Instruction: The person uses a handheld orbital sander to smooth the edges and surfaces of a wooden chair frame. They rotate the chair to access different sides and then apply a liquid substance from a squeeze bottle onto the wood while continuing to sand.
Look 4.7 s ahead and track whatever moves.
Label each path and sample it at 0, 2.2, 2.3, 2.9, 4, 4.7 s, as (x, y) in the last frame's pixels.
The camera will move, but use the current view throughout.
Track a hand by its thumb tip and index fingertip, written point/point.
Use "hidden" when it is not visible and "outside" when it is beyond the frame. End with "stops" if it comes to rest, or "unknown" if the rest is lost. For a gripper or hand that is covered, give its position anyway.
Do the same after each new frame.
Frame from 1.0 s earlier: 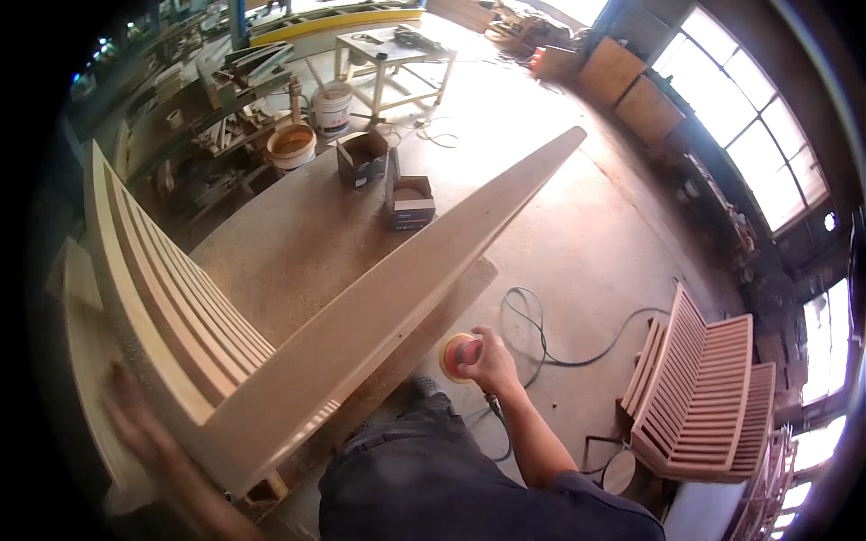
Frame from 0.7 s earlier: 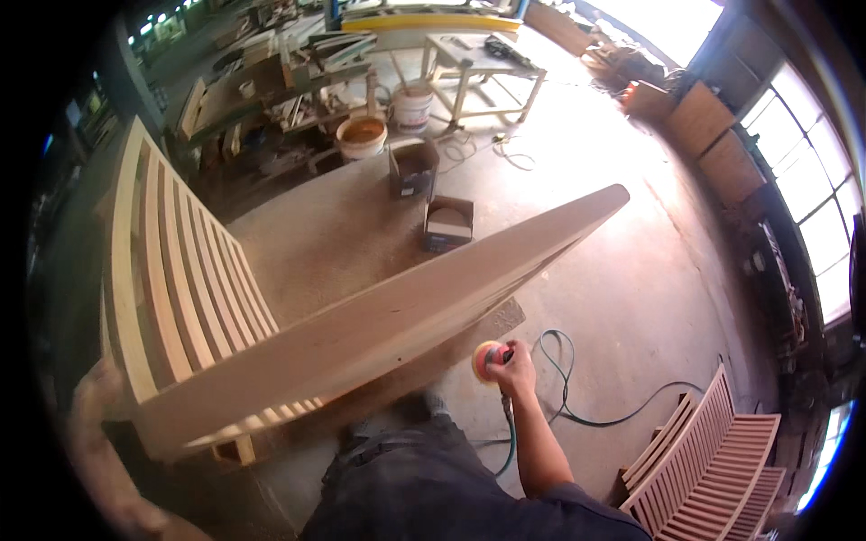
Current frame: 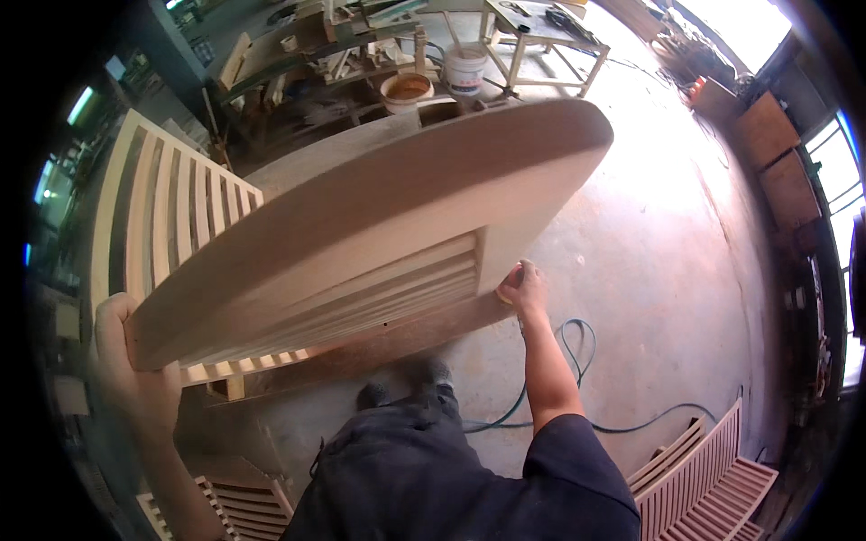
slatted wooden chair frame: (332, 250) (261, 240) (253, 243) (213, 268) (152, 349) (133, 367)
red and yellow orbital sander: (513, 280) (380, 332) (380, 332) (519, 279) (489, 135) (123, 339)
left hand: (149, 318)/(140, 311) (322, 401)/(328, 390) (315, 410)/(322, 397) (185, 334)/(135, 322) (172, 371)/(113, 329) (144, 399)/(120, 413)
right hand: (511, 287)/(525, 263) (152, 387)/(126, 370) (155, 390)/(127, 374) (504, 287)/(530, 259) (456, 154)/(492, 92) (113, 379)/(83, 335)

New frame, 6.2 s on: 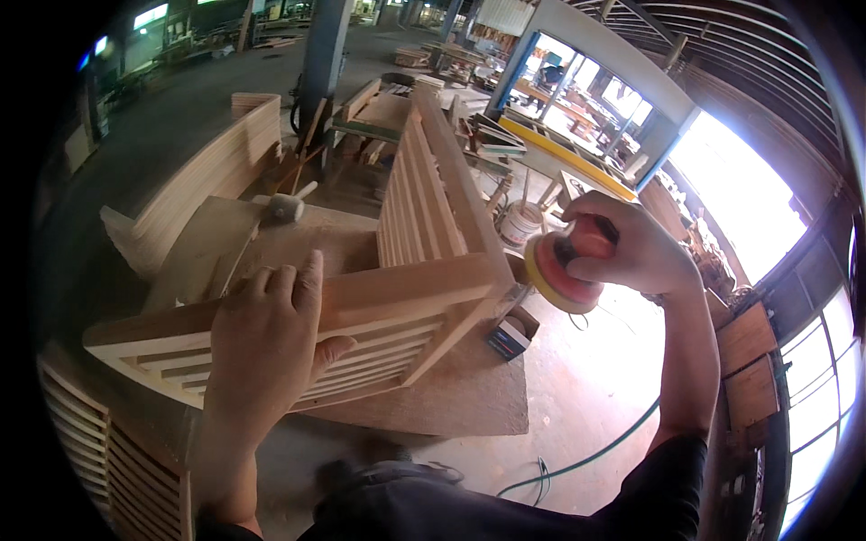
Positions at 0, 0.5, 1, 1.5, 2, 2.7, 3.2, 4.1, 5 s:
slatted wooden chair frame: (392, 298) (415, 298) (383, 326) (390, 348) (391, 349) (390, 350) (383, 335) (406, 299) (398, 304)
red and yellow orbital sander: (571, 262) (506, 271) (507, 265) (544, 271) (557, 271) (545, 279) (529, 278) (521, 233) (517, 262)
left hand: (346, 346)/(310, 258) (362, 319)/(344, 286) (299, 314)/(298, 285) (301, 298)/(296, 282) (301, 302)/(296, 279) (300, 304)/(296, 286) (300, 302)/(293, 288) (306, 305)/(300, 281) (295, 308)/(292, 289)
right hand: (581, 272)/(573, 221) (514, 300)/(498, 239) (477, 294)/(455, 231) (462, 295)/(436, 235) (451, 296)/(418, 235) (457, 307)/(418, 245) (475, 302)/(442, 238) (529, 258)/(502, 209) (511, 289)/(475, 236)

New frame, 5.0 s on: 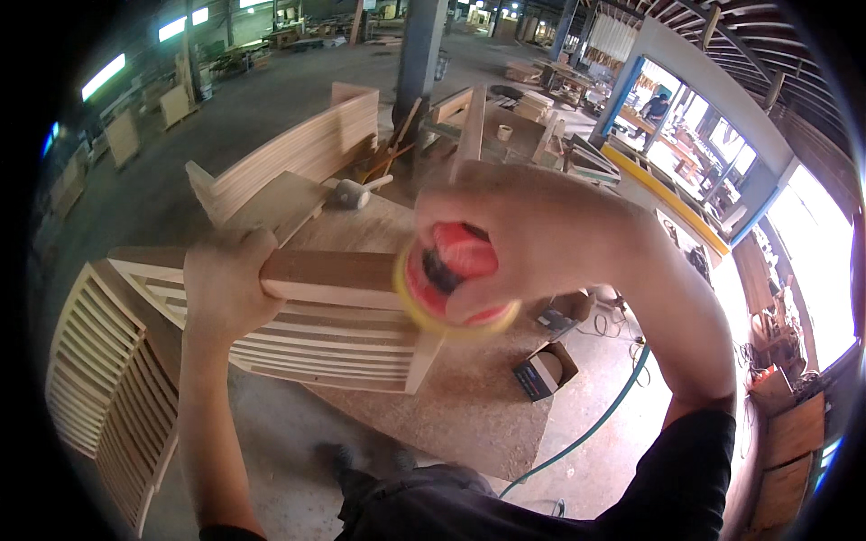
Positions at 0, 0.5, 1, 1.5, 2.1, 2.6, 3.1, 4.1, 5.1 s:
slatted wooden chair frame: (372, 298) (344, 305) (365, 300) (359, 302) (386, 300) (394, 296) (393, 288) (378, 286) (370, 292)
red and yellow orbital sander: (455, 270) (417, 281) (465, 271) (464, 284) (562, 333) (492, 349) (422, 337) (528, 368) (517, 316)
left hand: (269, 275)/(262, 256) (266, 272)/(259, 256) (270, 265)/(258, 260) (265, 274)/(260, 255) (320, 310)/(291, 266) (372, 298)/(321, 266) (338, 289)/(325, 261) (314, 276)/(312, 249) (309, 279)/(306, 258)
right hand: (468, 308)/(437, 234) (415, 306)/(409, 242) (457, 294)/(449, 228) (463, 310)/(438, 239) (546, 354)/(596, 326) (474, 357)/(525, 368) (424, 342)/(463, 358) (495, 368)/(537, 359) (471, 336)/(497, 300)

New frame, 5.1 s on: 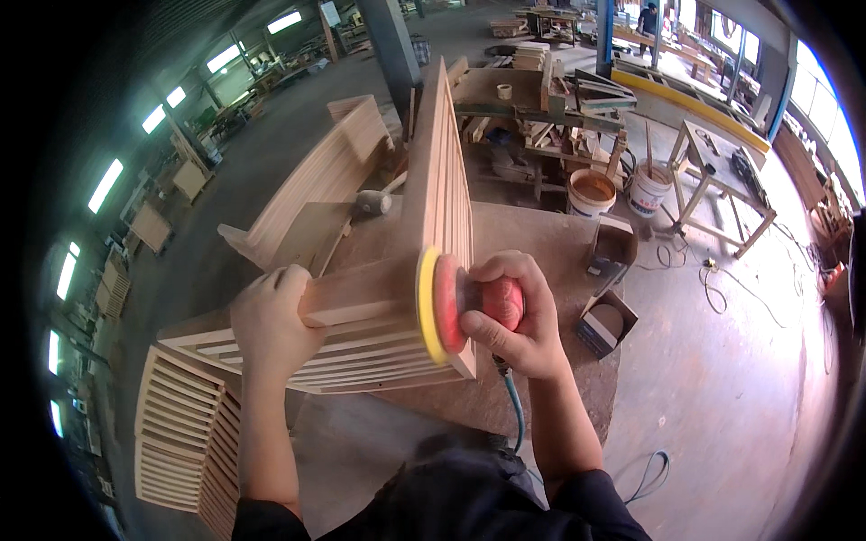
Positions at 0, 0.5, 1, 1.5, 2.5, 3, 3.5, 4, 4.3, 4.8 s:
slatted wooden chair frame: (386, 298) (394, 300) (403, 295) (411, 293) (403, 297) (393, 298) (395, 294) (449, 264) (472, 269) (525, 275)
red and yellow orbital sander: (467, 302) (444, 325) (430, 342) (422, 355) (504, 367) (569, 412) stops
left hand: (315, 307)/(303, 291) (321, 306)/(305, 291) (326, 299)/(312, 291) (329, 299)/(316, 290) (330, 308)/(316, 289) (216, 381)/(236, 359) (192, 326)/(203, 310) (224, 295)/(232, 277) (244, 311)/(248, 289) (256, 344)/(268, 319)
right hand: (462, 323)/(482, 279) (446, 346)/(494, 317) (462, 344)/(506, 318) (448, 353)/(481, 353) (508, 371)/(529, 349) (563, 409)/(585, 395) (556, 326)/(568, 312) (561, 178)/(558, 154) (607, 225)/(601, 173) (697, 318)/(695, 303)

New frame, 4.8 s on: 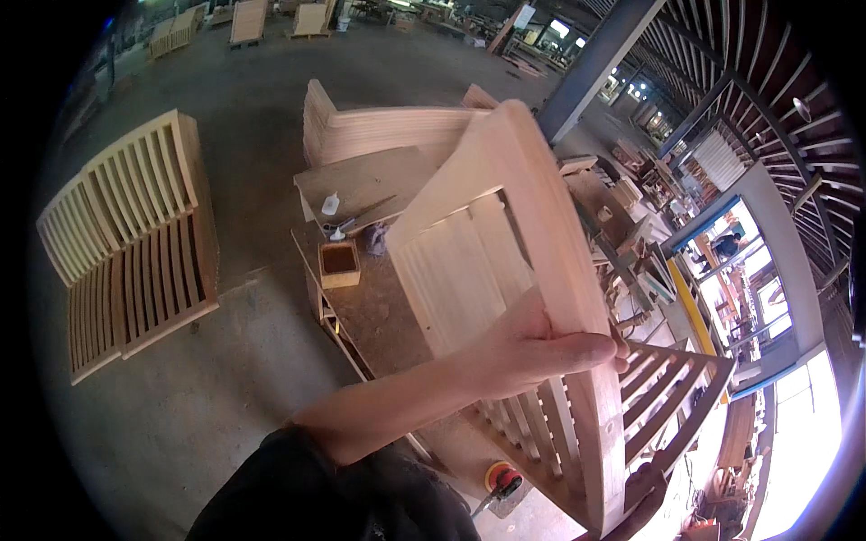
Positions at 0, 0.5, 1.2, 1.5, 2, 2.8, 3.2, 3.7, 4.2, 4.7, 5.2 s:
slatted wooden chair frame: (555, 365) (532, 415) (460, 395) (494, 377) (526, 364) (558, 393) (554, 380) (555, 371) (557, 380) (546, 387) (490, 387)
red and yellow orbital sander: (503, 480) (503, 480) (503, 480) (503, 480) (503, 480) (498, 473) (519, 475) (607, 489) (637, 490) (647, 464) (650, 440)
left hand: (603, 346)/(619, 337) (495, 201)/(518, 198) (373, 275)/(375, 269) (406, 311)/(410, 313) (418, 400)/(416, 401) (694, 400)/(683, 405) (695, 399)/(659, 405) (700, 390)/(662, 392) (704, 389)/(669, 399) (693, 401)/(672, 399) (686, 395)/(671, 394)
right hand: (653, 466)/(653, 458) (703, 460)/(703, 441) (669, 392)/(686, 366) (663, 367)/(682, 343) (582, 430)/(581, 419) (484, 468)/(512, 472) (521, 475)/(527, 471) (600, 502)/(618, 478) (643, 501)/(651, 479) (656, 457)/(666, 442) (610, 447)/(612, 441)

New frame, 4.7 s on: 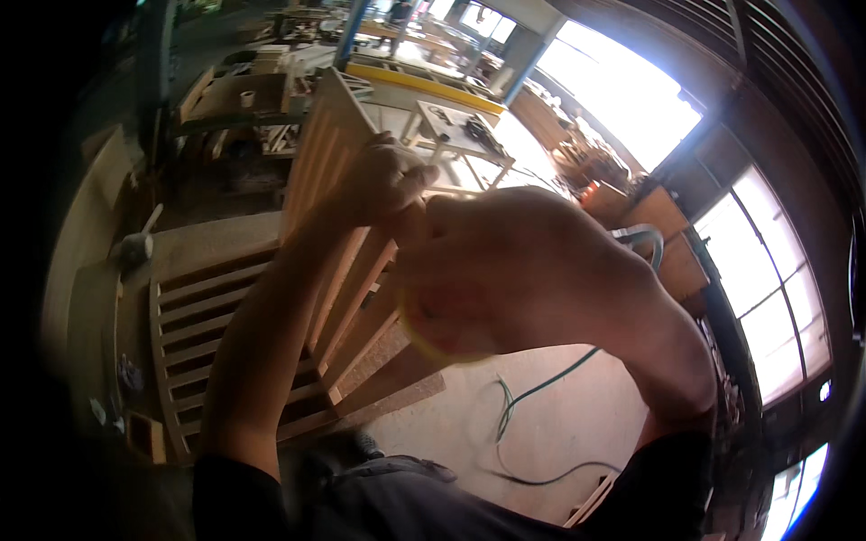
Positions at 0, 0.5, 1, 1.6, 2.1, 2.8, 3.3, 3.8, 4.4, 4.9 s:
slatted wooden chair frame: (325, 291) (303, 356) (329, 317) (347, 303) (340, 294) (319, 365) (354, 291) (361, 289) (398, 266) (395, 267)
red and yellow orbital sander: (444, 318) (420, 277) (432, 296) (473, 313) (471, 273) (497, 222) (496, 280) (426, 358) (431, 377) (434, 388)
left hand: (437, 173)/(413, 192) (424, 174)/(410, 187) (414, 167)/(389, 188) (409, 150)/(394, 187) (428, 169)/(413, 181) (414, 171)/(393, 186) (409, 161)/(395, 179) (400, 163)/(396, 174) (464, 343)/(438, 278) (418, 330)/(417, 267)
right hand: (442, 302)/(434, 274) (386, 340)/(383, 327) (442, 307)/(402, 255) (497, 316)/(469, 287) (466, 282)/(463, 237) (413, 310)/(396, 286) (507, 304)/(505, 255) (417, 365)/(419, 331) (431, 384)/(436, 355) (435, 398)/(436, 367)

